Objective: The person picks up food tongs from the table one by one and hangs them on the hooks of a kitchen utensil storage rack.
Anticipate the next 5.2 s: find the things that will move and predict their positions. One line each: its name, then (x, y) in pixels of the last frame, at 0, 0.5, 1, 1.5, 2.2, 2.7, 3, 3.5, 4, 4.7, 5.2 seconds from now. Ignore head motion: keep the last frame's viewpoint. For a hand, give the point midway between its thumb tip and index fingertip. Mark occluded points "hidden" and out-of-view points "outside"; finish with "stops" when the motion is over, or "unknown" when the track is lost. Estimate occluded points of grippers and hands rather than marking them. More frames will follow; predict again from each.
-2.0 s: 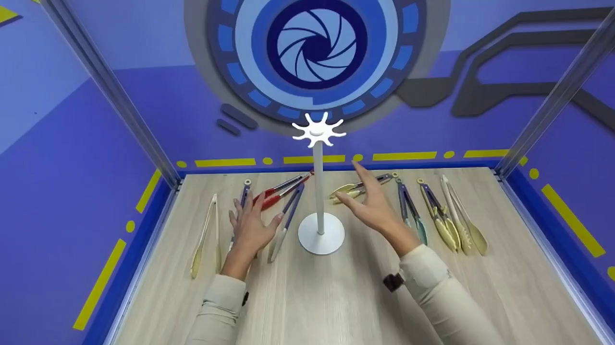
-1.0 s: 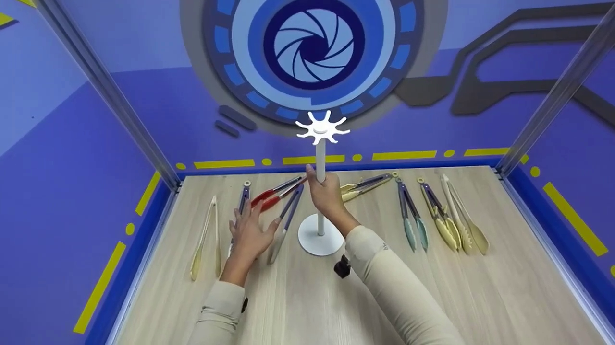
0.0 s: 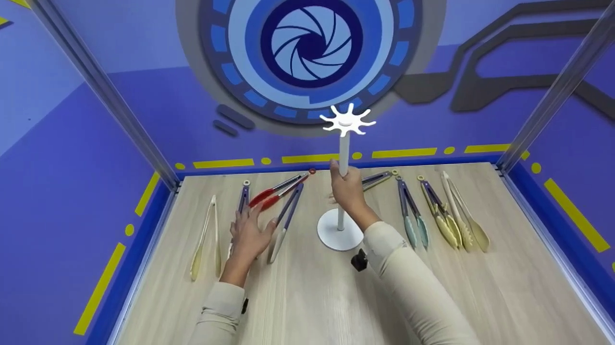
white utensil rack with star-shaped hook top: (343, 180) (376, 178) stops
left hand: (272, 215) (275, 214) (275, 217) (272, 219) (272, 219) (274, 221) (270, 224) (271, 228) (264, 228) (237, 226) (217, 227)
right hand: (339, 177) (371, 174) (372, 176) (368, 172) (428, 135) (396, 116) (397, 120) (394, 120) stops

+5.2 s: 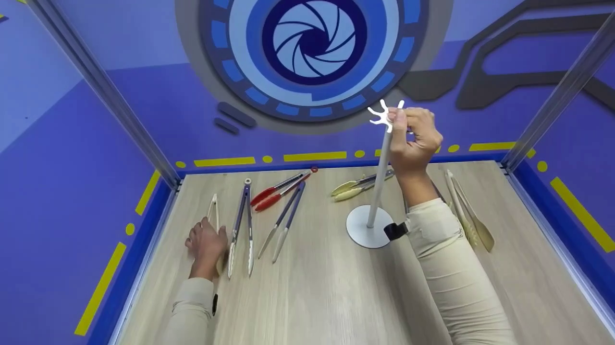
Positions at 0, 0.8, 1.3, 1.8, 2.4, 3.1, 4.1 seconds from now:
white tongs with gold tips: (208, 232) (211, 234) (211, 233) (210, 233) (211, 231) (224, 210) (259, 188)
left hand: (218, 226) (217, 234) (217, 233) (217, 233) (218, 232) (231, 210) (272, 197)

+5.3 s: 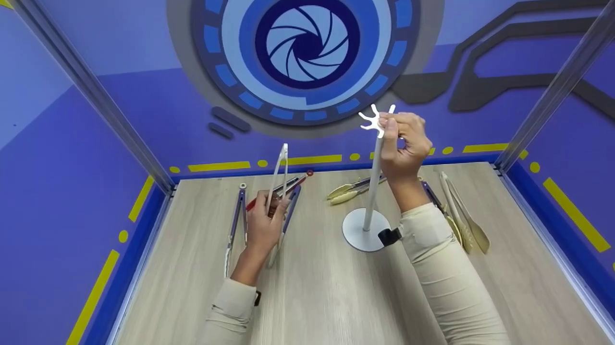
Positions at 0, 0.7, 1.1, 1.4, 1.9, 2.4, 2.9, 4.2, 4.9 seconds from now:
white tongs with gold tips: (275, 196) (294, 185) (308, 172) (318, 168) (330, 161) (336, 155) (340, 156) (354, 159) (355, 161)
left hand: (288, 203) (308, 193) (322, 181) (331, 176) (342, 170) (346, 164) (350, 165) (363, 171) (365, 173)

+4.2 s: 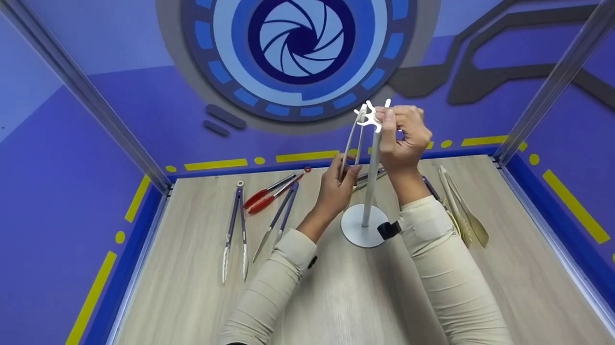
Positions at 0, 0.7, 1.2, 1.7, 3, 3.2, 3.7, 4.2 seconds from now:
left hand: (360, 167) (363, 169) (361, 171) (363, 169) (350, 174) (340, 179) (319, 194) (301, 206)

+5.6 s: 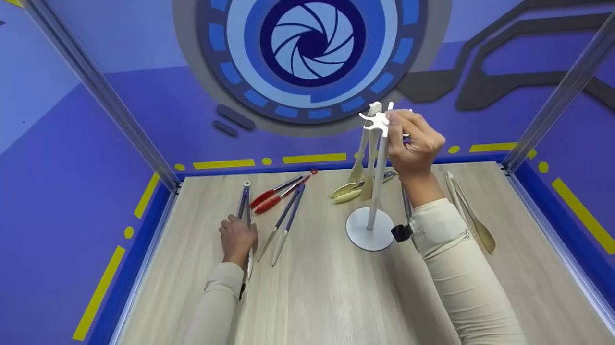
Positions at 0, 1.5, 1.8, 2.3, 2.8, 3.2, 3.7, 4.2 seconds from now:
dark blue tongs with silver tips: (244, 229) (239, 227) (239, 226) (239, 223) (243, 218) (251, 206) (271, 196) (288, 180)
left hand: (248, 226) (243, 227) (244, 228) (245, 230) (248, 224) (256, 214) (276, 204) (294, 192)

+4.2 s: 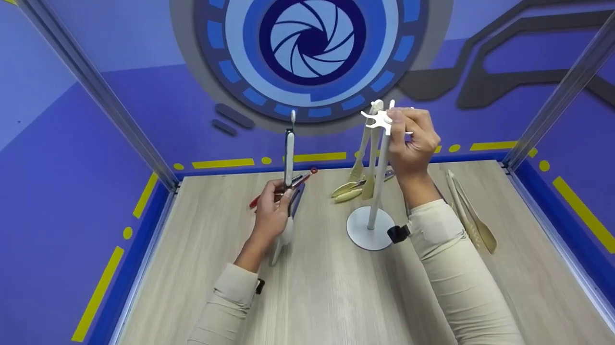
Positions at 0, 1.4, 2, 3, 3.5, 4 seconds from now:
dark blue tongs with silver tips: (288, 180) (329, 168) (332, 171) (336, 175) (343, 178) (351, 177)
left hand: (294, 191) (331, 182) (334, 186) (337, 190) (345, 196) (354, 198)

